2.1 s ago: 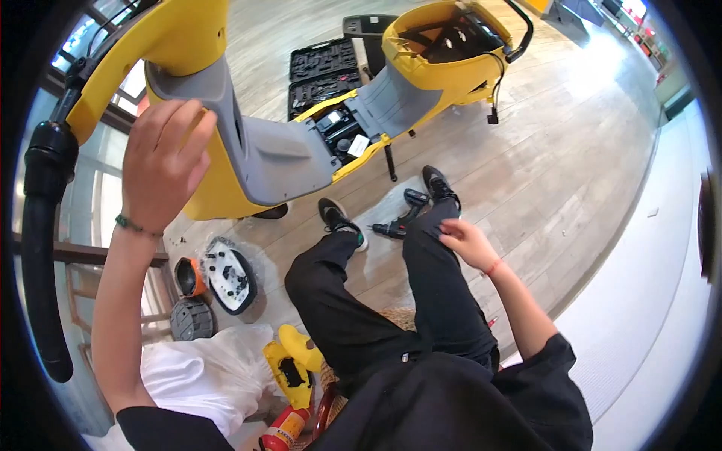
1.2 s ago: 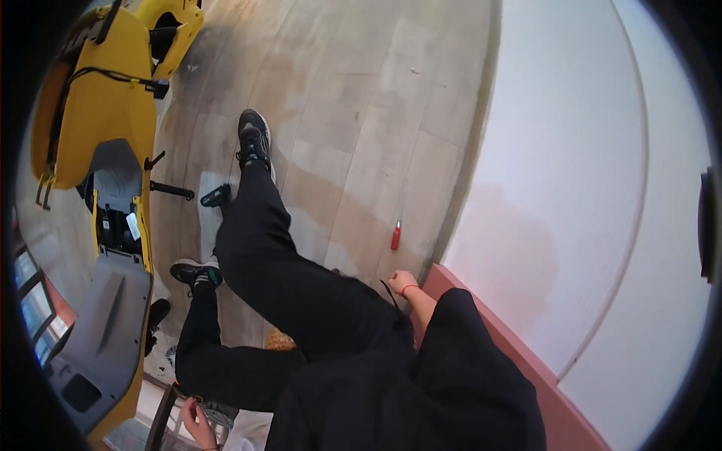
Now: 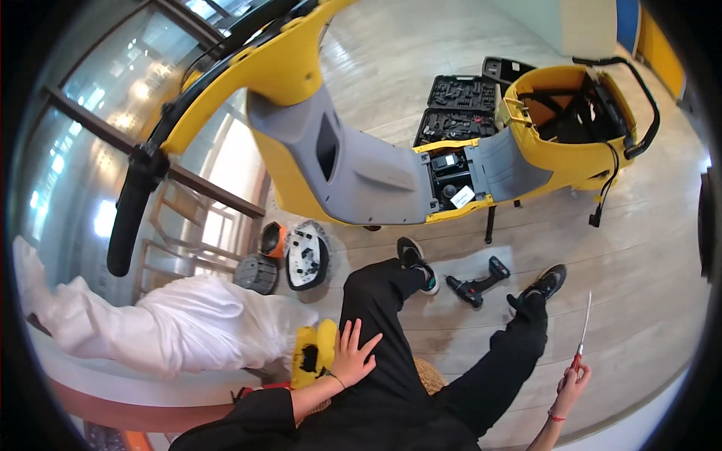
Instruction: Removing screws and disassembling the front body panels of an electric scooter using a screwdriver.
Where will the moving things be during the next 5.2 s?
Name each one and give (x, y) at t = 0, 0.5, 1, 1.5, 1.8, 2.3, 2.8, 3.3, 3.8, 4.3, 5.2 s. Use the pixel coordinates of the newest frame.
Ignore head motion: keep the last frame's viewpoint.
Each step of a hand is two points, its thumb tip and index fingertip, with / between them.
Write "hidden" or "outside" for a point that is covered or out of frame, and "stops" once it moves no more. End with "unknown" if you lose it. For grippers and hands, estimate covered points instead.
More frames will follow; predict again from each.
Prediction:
long red-handled screwdriver: (580, 350) (388, 243) (400, 229) (393, 234) (396, 234) (398, 229) (383, 218) (377, 201) (371, 197) (380, 182) (301, 187)
scooter handlebar with yellow cover: (254, 56) (254, 56) (254, 56) (254, 56) (254, 56) (254, 56) (254, 56) (254, 56) (261, 43) (265, 38) (239, 55)
left hand: (373, 357)/(380, 335) (366, 355)/(369, 340) (365, 354)/(367, 342) (364, 354)/(367, 342) (368, 355)/(371, 343) (364, 354)/(367, 342) (286, 248)/(287, 241) (253, 111)/(255, 97) (112, 171)/(127, 132) (97, 217)/(123, 254) (104, 244)/(136, 281)
right hand: (573, 367)/(577, 365) (411, 290)/(418, 253) (424, 281)/(432, 245) (421, 284)/(427, 251) (424, 290)/(431, 254) (429, 289)/(436, 255) (416, 277)/(422, 229) (444, 253)/(421, 201) (426, 253)/(413, 201) (434, 220)/(428, 193) (287, 221)/(294, 222)

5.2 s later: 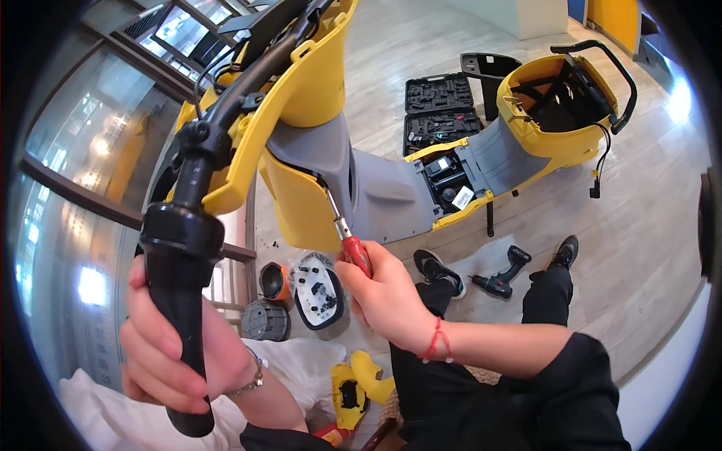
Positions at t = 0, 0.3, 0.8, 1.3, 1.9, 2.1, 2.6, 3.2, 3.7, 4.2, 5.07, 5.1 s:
long red-handled screwdriver: (342, 227) (339, 228) (374, 194) (359, 178) (340, 198) (335, 206) (414, 231) (440, 244) (426, 235) (419, 260) (334, 253) (334, 254)
scooter handlebar with yellow cover: (276, 73) (280, 72) (264, 56) (278, 66) stops
yellow scooter front panel: (299, 206) (299, 206) (299, 206) (299, 206) (317, 233) (311, 231) (317, 228) (322, 226) (323, 220) (318, 217) (309, 226) (310, 227)
left hand: (125, 353)/(180, 384) (135, 368)/(208, 401) (147, 375)/(221, 402) (295, 206)/(284, 191) (336, 179)/(278, 125) (321, 184)/(270, 125) (318, 182)/(267, 121) (316, 175)/(266, 116) (313, 186)/(261, 126) (311, 193)/(265, 133) (313, 190)/(269, 128) (314, 189)/(270, 127)
right hand: (336, 268)/(340, 266) (333, 261)/(332, 262) (423, 201)/(417, 195) (394, 181)/(394, 175) (345, 218)/(350, 216) (330, 220)/(332, 224) (409, 250)/(428, 246) (455, 260)/(448, 253) (468, 256)/(461, 237) (443, 275)/(430, 265) (337, 261)/(331, 272) (333, 256)/(322, 266)

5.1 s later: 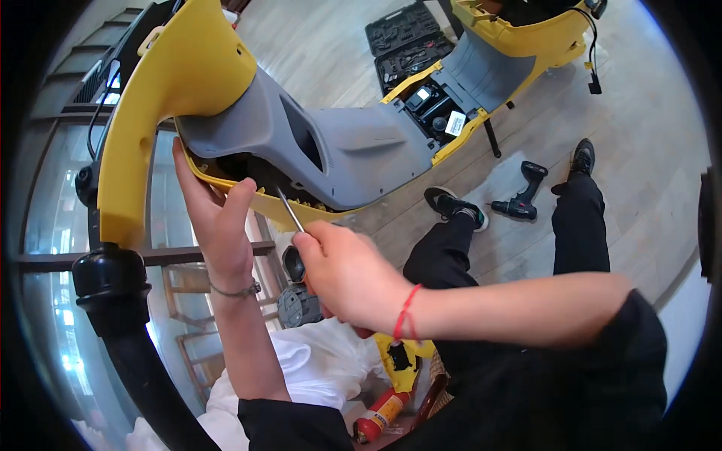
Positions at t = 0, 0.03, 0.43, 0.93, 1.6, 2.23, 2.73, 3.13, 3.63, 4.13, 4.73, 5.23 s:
long red-handled screwdriver: (299, 229) (300, 230) (389, 247) (400, 235) (358, 217) (378, 244) (436, 252) (426, 233) (419, 224) (418, 220) (396, 215) (394, 230)
yellow scooter front panel: (271, 206) (272, 208) (280, 206) (283, 205) (280, 201) (279, 201) (272, 182) (278, 184) (261, 194) (256, 205) (271, 207) (258, 194)
left hand: (248, 170)/(190, 125) (248, 168)/(190, 124) (251, 160)/(192, 117) (251, 156)/(191, 118) (253, 160)/(191, 123) (249, 160)/(192, 129) (314, 221)/(294, 223) (362, 202)/(333, 215) (356, 202)/(324, 207) (363, 202)/(328, 208) (374, 207)/(355, 208) (391, 294)/(383, 284)
right hand: (302, 238)/(305, 251) (296, 234)/(295, 246) (396, 270)/(402, 249) (417, 245)/(407, 242) (362, 232)/(359, 238) (374, 252)/(377, 239) (452, 276)/(446, 260) (435, 247)/(435, 244) (432, 236)/(431, 232) (430, 230)/(429, 226) (402, 230)/(406, 222) (394, 245)/(401, 236)

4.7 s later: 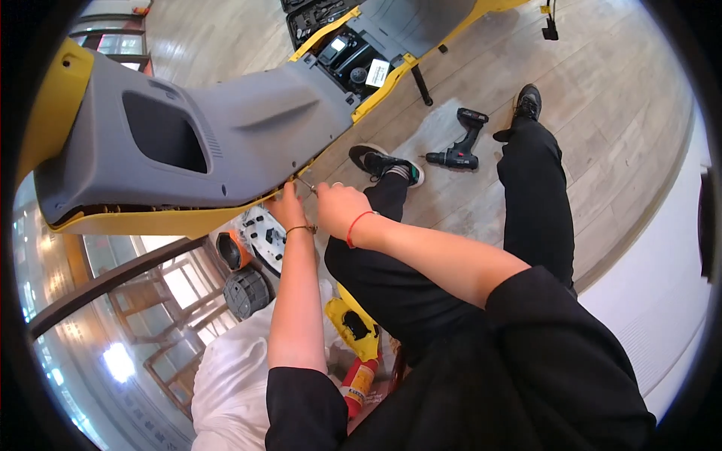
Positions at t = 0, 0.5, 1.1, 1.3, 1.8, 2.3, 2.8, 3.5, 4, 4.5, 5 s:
long red-handled screwdriver: (315, 191) (317, 206) (322, 216) (343, 211) (350, 226) (297, 222) (259, 256) (333, 227) (393, 239) (436, 231) (512, 216)
yellow scooter front panel: (169, 222) (144, 219) (144, 219) (144, 219) (144, 219) (144, 219) (144, 219) (144, 219) (136, 238) (148, 226) (149, 221)
left hand: (291, 182)/(272, 187) (328, 278)/(318, 268) (317, 292)/(313, 286) (320, 290)/(317, 285) (327, 289)/(317, 285) (338, 290)/(321, 286) (333, 287)/(324, 284) (317, 290)/(311, 288) (133, 168)/(110, 191) (131, 163)/(93, 159) (112, 178)/(93, 164)
right hand: (324, 207)/(327, 196) (319, 223)/(326, 211) (328, 240)/(336, 231) (352, 237)/(361, 225) (362, 240)/(374, 233) (299, 230)/(322, 235) (248, 271)/(253, 273) (350, 256)/(352, 249) (428, 271)/(415, 234) (470, 272)/(454, 233) (539, 276)/(529, 221)

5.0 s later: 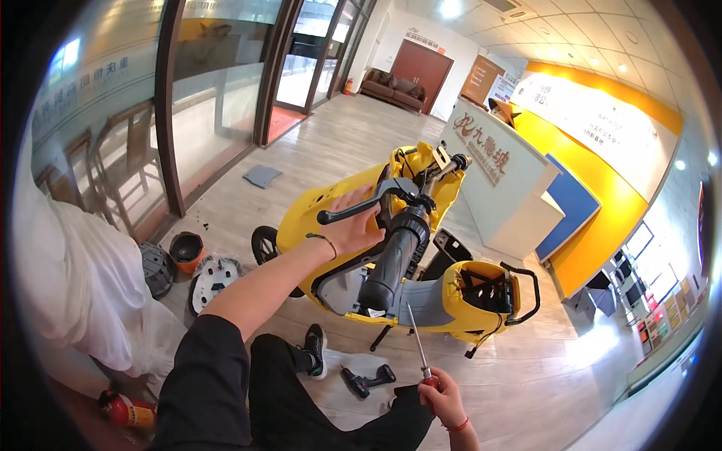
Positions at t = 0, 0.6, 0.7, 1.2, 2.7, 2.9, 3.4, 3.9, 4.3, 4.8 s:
long red-handled screwdriver: (423, 361) (448, 361) (439, 361) (420, 317) (436, 138) (431, 142) (420, 161) (423, 165) (419, 157) (440, 140)
yellow scooter front panel: (319, 225) (319, 229) (327, 224) (274, 238) (346, 176) (345, 175) (342, 184) (342, 187) (348, 183) (353, 183)
left hand: (379, 230)/(373, 210) (365, 203)/(367, 190) (359, 213)/(364, 194) (303, 248)/(307, 239) (370, 200)/(361, 194) (371, 198)/(363, 193) (375, 210)/(365, 203) (376, 214)/(365, 206) (370, 207)/(366, 203) (361, 208)/(350, 200)
right hand: (420, 387)/(424, 371) (443, 385)/(445, 374) (435, 380)/(436, 371) (426, 334)/(421, 326) (449, 134)/(442, 138) (443, 139)/(438, 144) (428, 156)/(424, 162) (432, 163)/(427, 165) (428, 152)/(421, 157) (449, 137)/(441, 141)

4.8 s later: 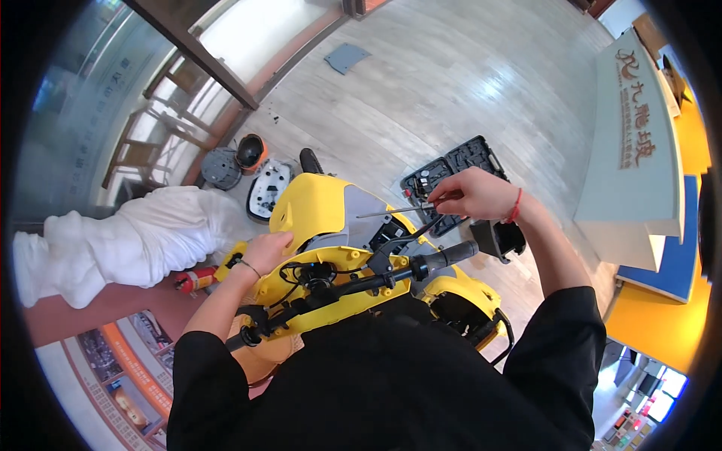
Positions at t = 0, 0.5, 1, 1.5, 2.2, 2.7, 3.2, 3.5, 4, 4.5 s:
long red-handled screwdriver: (420, 207) (405, 222) (400, 220) (361, 219) (383, 217) (384, 235) (373, 250) (364, 258) (365, 250) (385, 226)
yellow scooter front panel: (310, 209) (316, 204) (315, 201) (313, 199) (316, 200) (317, 201) (320, 200) stops
left hand: (293, 254)/(286, 244) (296, 250)/(293, 238) (306, 240)/(300, 232) (302, 236)/(298, 231) (303, 244)/(298, 239) (301, 247)/(292, 240) (299, 245)/(288, 241) (294, 240)/(286, 237) (294, 233)/(288, 230) (297, 241)/(290, 238)
right hand: (440, 209)/(433, 202) (421, 223)/(413, 216) (415, 220)/(408, 214) (386, 215)/(385, 212) (398, 225)/(389, 218) (399, 234)/(394, 242) (388, 256)/(380, 260) (376, 274)/(367, 262) (376, 258)/(374, 248) (411, 229)/(400, 222)

